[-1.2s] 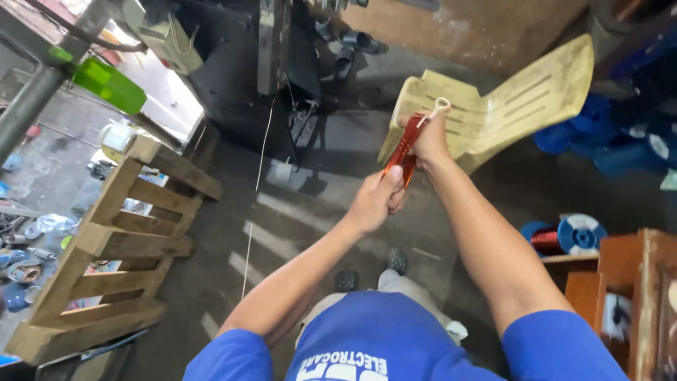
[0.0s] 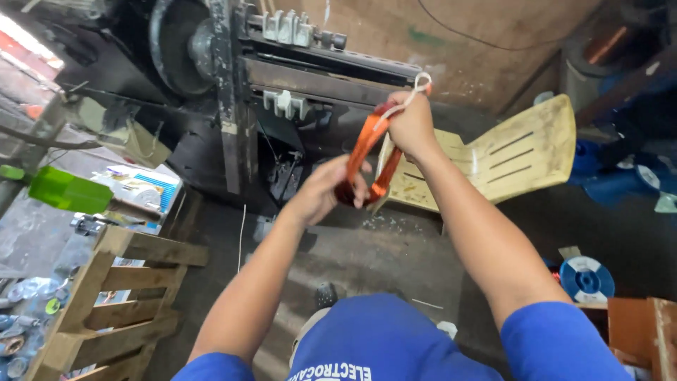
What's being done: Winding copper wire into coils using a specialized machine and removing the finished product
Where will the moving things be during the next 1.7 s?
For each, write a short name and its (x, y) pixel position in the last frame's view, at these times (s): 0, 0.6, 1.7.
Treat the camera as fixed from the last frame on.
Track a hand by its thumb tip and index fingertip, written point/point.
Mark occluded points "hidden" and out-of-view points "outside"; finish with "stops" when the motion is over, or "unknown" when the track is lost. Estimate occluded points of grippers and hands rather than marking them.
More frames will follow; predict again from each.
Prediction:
copper wire coil tied with white string: (372, 155) (355, 133) (319, 146)
left hand: (346, 166)/(363, 172) (318, 135)/(344, 141) (317, 176)/(311, 164)
right hand: (379, 110)/(384, 121) (362, 97)/(367, 93) (319, 124)/(320, 94)

